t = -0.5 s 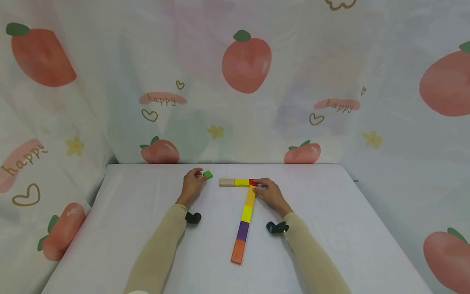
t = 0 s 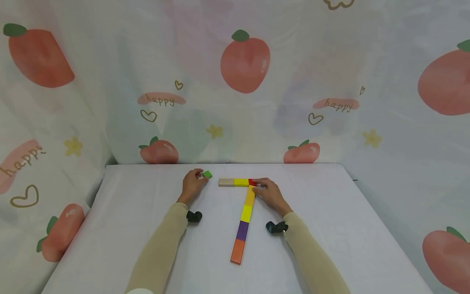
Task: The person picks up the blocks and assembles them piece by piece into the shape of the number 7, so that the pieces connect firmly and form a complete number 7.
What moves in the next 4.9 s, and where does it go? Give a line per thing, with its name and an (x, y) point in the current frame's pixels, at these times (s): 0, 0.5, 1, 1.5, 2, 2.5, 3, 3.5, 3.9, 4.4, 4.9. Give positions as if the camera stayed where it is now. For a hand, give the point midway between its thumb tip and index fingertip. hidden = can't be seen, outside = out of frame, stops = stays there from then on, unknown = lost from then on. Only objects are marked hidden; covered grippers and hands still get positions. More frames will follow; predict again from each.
small green cube block: (207, 175) (207, 175) (206, 176) (206, 178) (209, 180) (211, 180) stops

